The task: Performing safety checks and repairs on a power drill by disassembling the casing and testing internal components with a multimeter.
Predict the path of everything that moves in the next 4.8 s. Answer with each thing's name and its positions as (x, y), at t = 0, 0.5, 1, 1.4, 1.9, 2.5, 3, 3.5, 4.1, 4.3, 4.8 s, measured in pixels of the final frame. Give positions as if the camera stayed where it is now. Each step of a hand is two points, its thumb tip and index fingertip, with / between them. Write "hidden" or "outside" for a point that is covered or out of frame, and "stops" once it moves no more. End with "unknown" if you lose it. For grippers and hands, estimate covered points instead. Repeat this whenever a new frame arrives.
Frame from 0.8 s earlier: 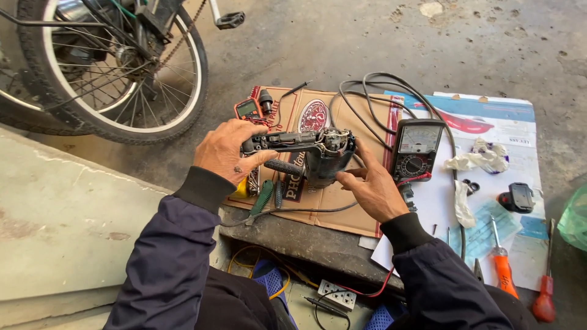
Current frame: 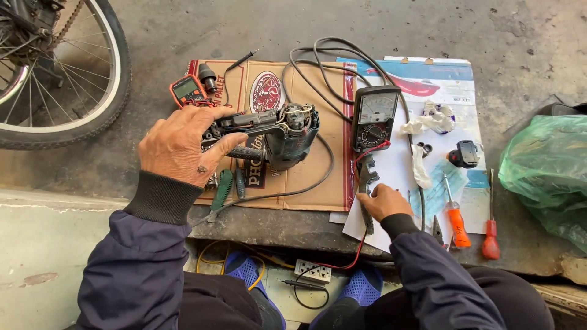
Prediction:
opened power drill body: (283, 133) (278, 133) (277, 137) (266, 145) (259, 149) (262, 147) (261, 148) (264, 150) (276, 140) stops
grey-green drill handle cover: (366, 192) (340, 209) (324, 209) (326, 205) (320, 215) (298, 222) (291, 230) (294, 224) (333, 223) (312, 216) (297, 216)
left hand: (242, 137)/(228, 112) (242, 136)/(227, 113) (239, 134)/(225, 117) (239, 137)/(219, 121) (239, 138)/(216, 125) (244, 136)/(223, 123) (244, 139)/(222, 124) (247, 153)/(230, 127) (246, 140)/(232, 119) stops
right hand: (361, 196)/(377, 202) (337, 218)/(339, 220) (336, 227)/(345, 229) (321, 235)/(336, 227) (336, 230)/(330, 223) (321, 236)/(314, 213) (312, 241)/(304, 222) (312, 243)/(309, 218) (327, 229)/(334, 230) (308, 224)/(318, 223) (296, 219)/(273, 205)

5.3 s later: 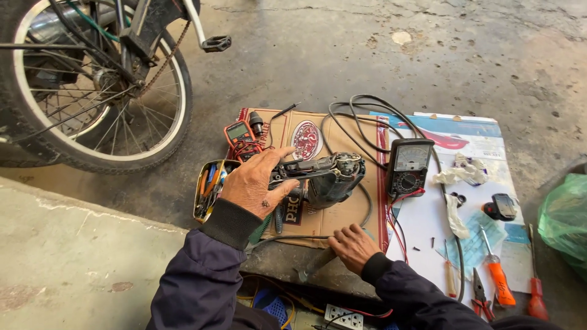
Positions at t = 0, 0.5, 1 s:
grey-green drill handle cover: (328, 256) (368, 249) (325, 156)
left hand: (294, 182)/(291, 147) (288, 183)/(272, 161) (283, 189)/(273, 150)
right hand: (338, 246)/(336, 240) (366, 234)/(356, 248) (346, 172)/(333, 139)

